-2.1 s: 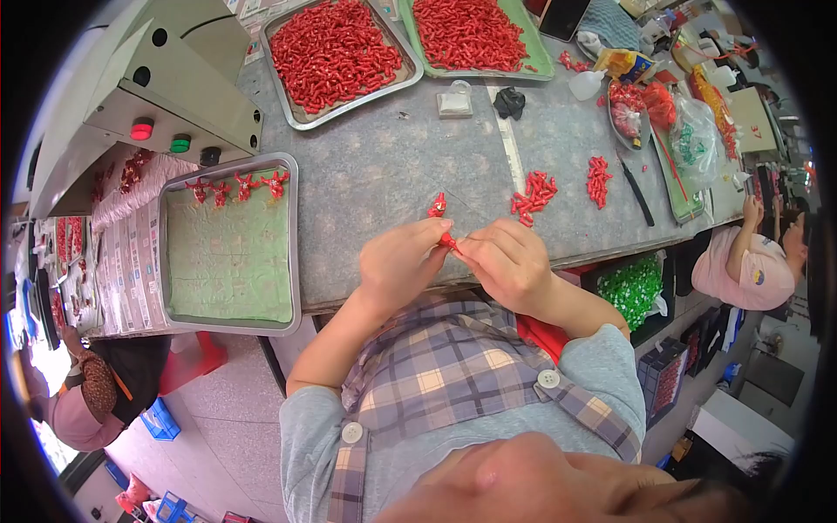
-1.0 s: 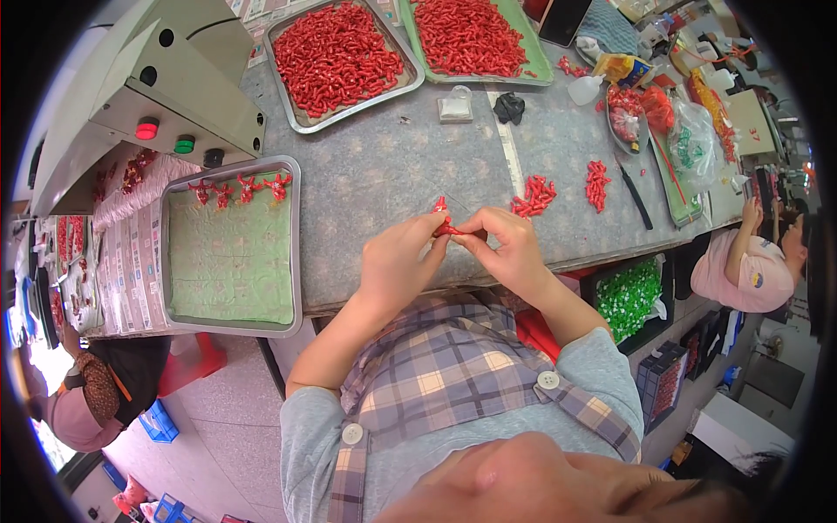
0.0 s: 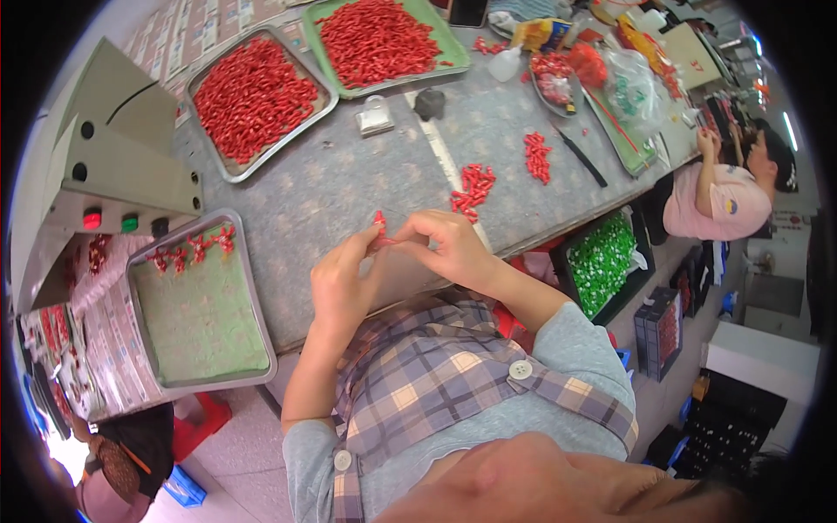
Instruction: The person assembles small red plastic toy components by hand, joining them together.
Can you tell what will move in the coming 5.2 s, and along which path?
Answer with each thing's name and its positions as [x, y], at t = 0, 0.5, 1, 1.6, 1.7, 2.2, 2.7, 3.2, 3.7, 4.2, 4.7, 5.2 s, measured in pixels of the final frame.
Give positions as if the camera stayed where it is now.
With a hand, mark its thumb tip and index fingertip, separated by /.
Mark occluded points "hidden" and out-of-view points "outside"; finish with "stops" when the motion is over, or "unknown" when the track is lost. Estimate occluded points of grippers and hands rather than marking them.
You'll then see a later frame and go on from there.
red toy figure body: [379, 239] [370, 229] [361, 246] [373, 236] [372, 237] [372, 235] [371, 234] [354, 221] [340, 221] [335, 225] [340, 225] [351, 230]
small red toy limb: hidden hidden [526, 151] [396, 228] [397, 232] [389, 241] [387, 240] [381, 182] [399, 154] [413, 133] [425, 116] [377, 219]
left hand: [381, 248]/[378, 229] [376, 235]/[372, 221] [348, 237]/[374, 226] [373, 239]/[390, 219] [376, 240]/[390, 219] [382, 239]/[385, 216] [379, 238]/[384, 216] [364, 226]/[364, 202] [349, 222]/[350, 211] [344, 232]/[338, 219] [349, 232]/[342, 219] [360, 236]/[351, 224]
right hand: [400, 248]/[403, 237] [532, 164]/[539, 162] [528, 163]/[529, 159] [400, 231]/[397, 217] [398, 240]/[398, 222] [402, 253]/[397, 246] [397, 253]/[392, 242] [397, 181]/[389, 172] [400, 103]/[395, 99] [414, 92]/[412, 87] [432, 118]/[430, 114] [386, 224]/[381, 209]

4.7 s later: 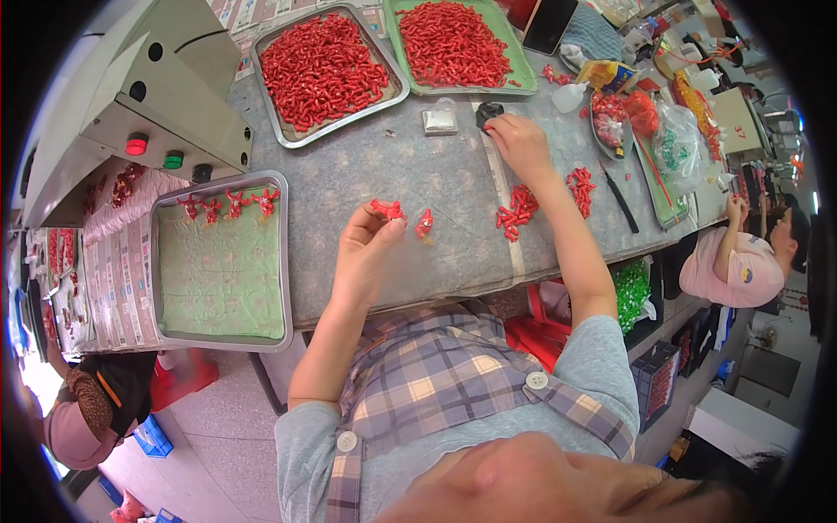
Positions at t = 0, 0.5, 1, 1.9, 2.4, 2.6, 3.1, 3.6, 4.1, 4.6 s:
red toy figure body: [391, 212] [403, 219] [410, 229] [424, 242] [425, 253] [427, 258] [431, 261] [426, 243] [430, 231] [430, 238]
small red toy limb: [487, 128] [434, 214] [435, 232] [439, 243] [442, 255] [444, 259] [446, 263] [440, 242] [446, 232] [447, 243]
left hand: [399, 221]/[394, 207] [410, 228]/[405, 213] [416, 238]/[406, 220] [429, 253]/[421, 239] [432, 263]/[423, 243] [434, 264]/[425, 247] [435, 264]/[431, 251] [432, 252]/[426, 238] [415, 227]/[419, 225] [413, 232]/[419, 234]
right hand: [493, 131]/[492, 127] [441, 221]/[440, 206] [428, 237]/[428, 223] [443, 246]/[439, 241] [445, 259]/[440, 246] [446, 264]/[443, 252] [448, 267]/[445, 255] [446, 247]/[440, 240] [448, 239]/[446, 229] [449, 247]/[445, 236]

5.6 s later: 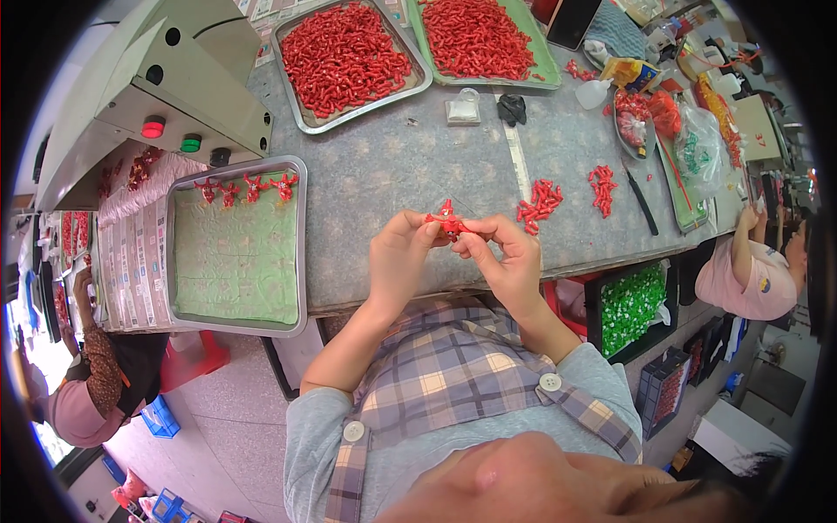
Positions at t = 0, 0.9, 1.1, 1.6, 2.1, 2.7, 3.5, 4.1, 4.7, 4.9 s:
red toy figure body: [450, 226] [450, 227] [451, 227] [456, 227] [187, 200] [207, 189] [187, 196] stops
red toy figure body: [447, 208] [447, 208] [447, 208] [447, 208] [447, 208] [447, 208] [442, 220] [443, 231] stops
small red toy limb: hidden hidden hidden hidden hidden [522, 207] [475, 210] [467, 228] stops
left hand: [432, 219]/[439, 223] [434, 220]/[440, 224] [432, 222]/[440, 218] [432, 220]/[441, 209] [193, 198]/[183, 191] [204, 193]/[198, 183] [455, 228]/[453, 218] [458, 234]/[454, 225] [462, 239]/[462, 232] [461, 237]/[462, 230]
right hand: [467, 235]/[465, 224] [468, 235]/[465, 225] [472, 231]/[467, 226] [480, 218]/[470, 222] [508, 199]/[508, 185] [524, 212]/[531, 210] [485, 211]/[478, 199] [468, 240]/[465, 221] [473, 238]/[474, 226] [474, 234]/[472, 224]

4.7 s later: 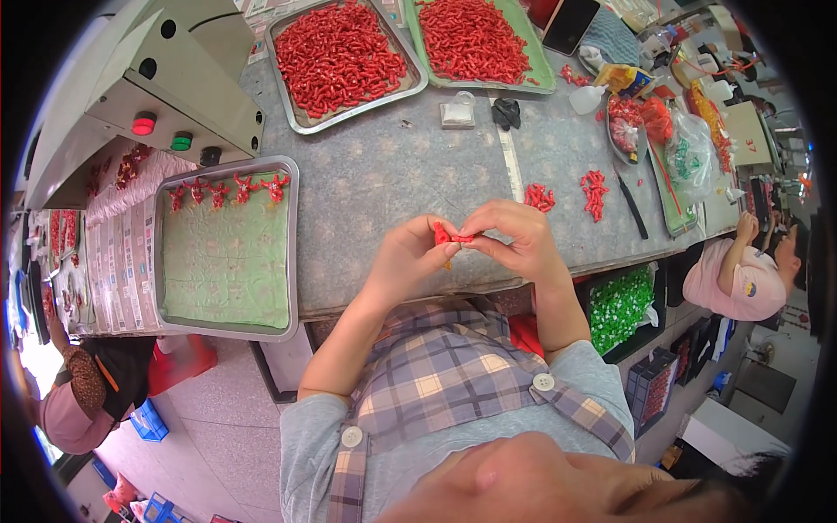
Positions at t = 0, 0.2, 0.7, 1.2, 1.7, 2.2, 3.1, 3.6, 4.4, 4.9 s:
red toy figure body: [442, 237] [441, 233] [424, 223] [420, 217] [410, 214] [424, 220] [439, 235] [442, 239] [451, 242] [452, 246]
small red toy limb: [463, 239] [463, 234] hidden hidden hidden [504, 125] [452, 228] [459, 221] [466, 240] [466, 241]
left hand: [457, 244]/[457, 236] [456, 241]/[456, 234] [435, 229]/[440, 218] [433, 221]/[434, 209] [411, 213]/[423, 202] [418, 215]/[429, 199] [434, 239]/[439, 221] [434, 232]/[445, 227] [451, 253]/[445, 233] [455, 257]/[449, 242]
right hand: [468, 243]/[469, 230] [469, 238]/[468, 229] [478, 95]/[482, 89] [474, 89]/[477, 85] [511, 111]/[514, 108] [513, 124]/[515, 124] [460, 232]/[462, 222] [458, 230]/[468, 223] [466, 243]/[472, 235] [470, 245]/[476, 234]

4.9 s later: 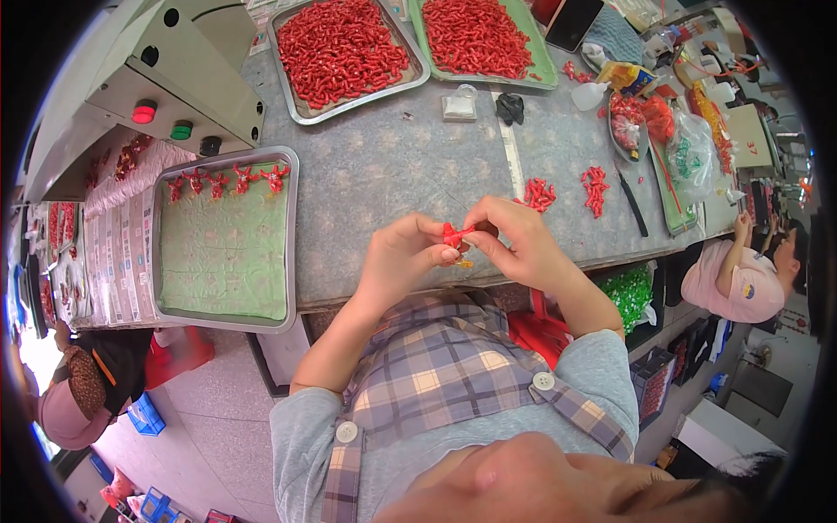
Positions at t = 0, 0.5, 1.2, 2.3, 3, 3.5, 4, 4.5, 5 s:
red toy figure body: [452, 238] [450, 240] [451, 248] [450, 244] [446, 233] [443, 233] [450, 243] [446, 227] [426, 209]
small red toy limb: [467, 233] [466, 236] [467, 251] [464, 237] [461, 241] [454, 231] [461, 229] [457, 224] [432, 200]
left hand: [455, 250]/[450, 235] [455, 252]/[448, 236] [455, 261]/[449, 241] [453, 247]/[450, 242] [448, 239]/[451, 215] [448, 241]/[454, 212] [438, 229]/[464, 237] [452, 238]/[458, 232] [430, 216]/[433, 200]
right hand: [471, 238]/[477, 226] [471, 240]/[475, 229] [465, 253]/[471, 245] [467, 233]/[471, 228] [465, 245]/[471, 237] [474, 233]/[474, 216] [467, 231]/[464, 226] [505, 207]/[504, 201] [579, 171]/[587, 178]

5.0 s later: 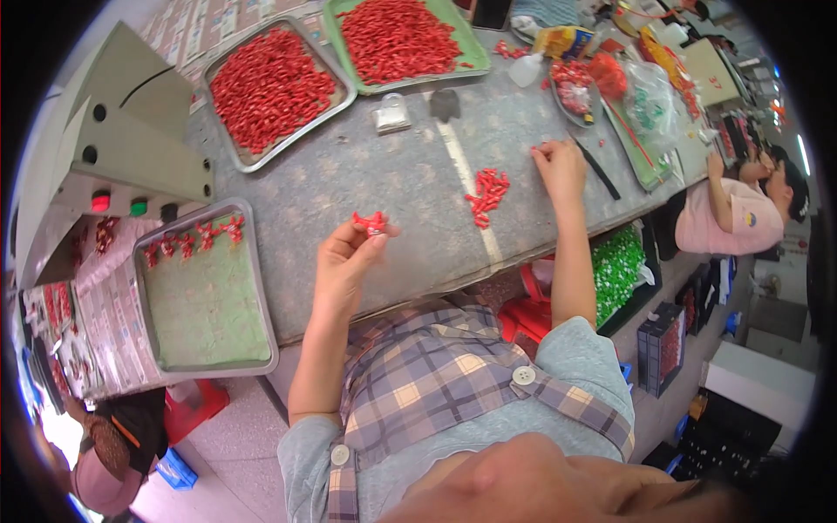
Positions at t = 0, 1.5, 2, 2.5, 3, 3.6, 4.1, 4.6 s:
red toy figure body: [375, 228] [373, 229] [376, 228] [364, 222] [360, 221] [361, 215] [366, 224] [377, 240]
small red toy limb: [379, 217] [371, 219] [378, 217] [365, 213] [361, 211] [356, 205] hidden hidden
small red toy limb: hidden [398, 232] [397, 240] [403, 96] [407, 95] [390, 191] [386, 220] [395, 238]
left hand: [380, 233]/[381, 217] [385, 234]/[378, 223] [388, 232]/[391, 223] [374, 230]/[374, 215] [366, 226]/[369, 210] [362, 222]/[360, 207] [373, 232]/[360, 219] [385, 246]/[373, 234]
right hand: [536, 150]/[546, 154] [406, 239]/[403, 217] [413, 235]/[405, 225] [410, 96]/[410, 89] [416, 95]/[416, 89] [396, 196]/[393, 187] [385, 228]/[382, 216] [396, 244]/[394, 234]

